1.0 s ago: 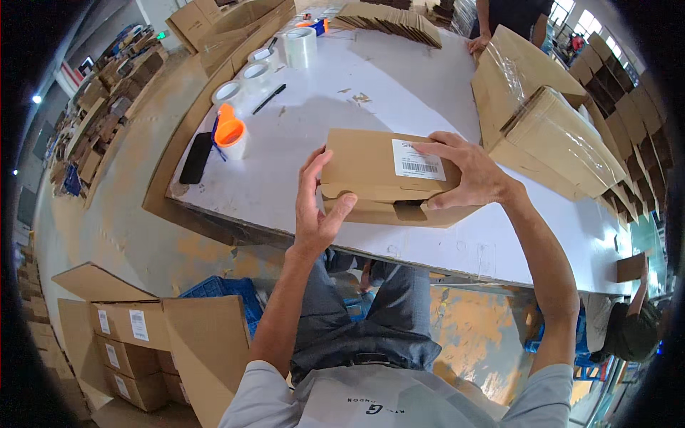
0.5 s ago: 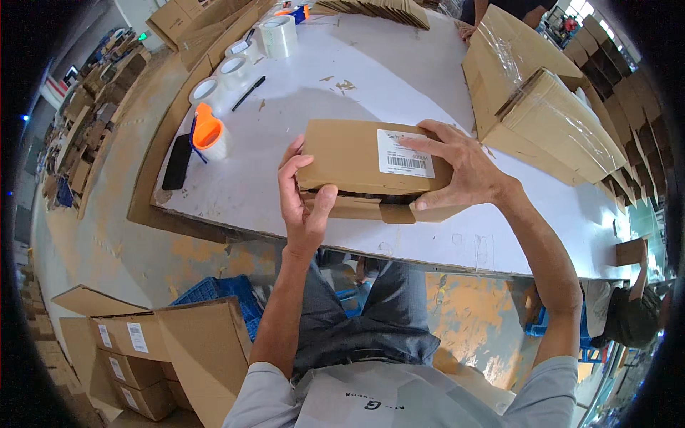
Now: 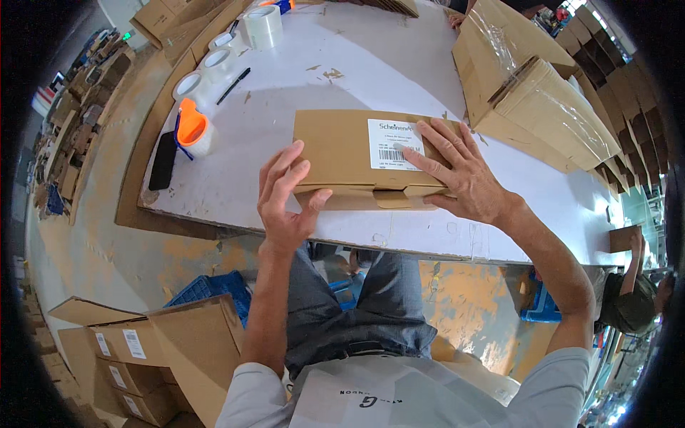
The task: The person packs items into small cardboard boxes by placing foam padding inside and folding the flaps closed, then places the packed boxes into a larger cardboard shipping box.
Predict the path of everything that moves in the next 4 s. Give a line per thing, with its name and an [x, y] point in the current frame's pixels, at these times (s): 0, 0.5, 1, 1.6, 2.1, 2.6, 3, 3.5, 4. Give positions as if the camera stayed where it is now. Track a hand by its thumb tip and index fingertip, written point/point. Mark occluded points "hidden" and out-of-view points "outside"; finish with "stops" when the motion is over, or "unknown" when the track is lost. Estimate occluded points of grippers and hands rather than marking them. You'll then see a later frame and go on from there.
small cardboard box with white barcode label: [377, 158] [382, 156] [388, 150] [390, 152] [387, 151] [390, 152] [388, 151] [387, 153] [368, 168]
left hand: [331, 192]/[309, 164] [360, 187]/[379, 120] [367, 186]/[391, 117] [373, 185]/[395, 120] [373, 185]/[395, 119] [376, 187]/[394, 120] [374, 189]/[394, 122] [374, 187]/[397, 122] [369, 202]/[387, 125]
right hand: [432, 202]/[403, 155] [416, 194]/[401, 168] [441, 241]/[442, 232] [417, 197]/[417, 187] [408, 185]/[417, 179] [413, 197]/[414, 185] [413, 198]/[416, 184] [413, 193]/[420, 181] [408, 227]/[419, 229]

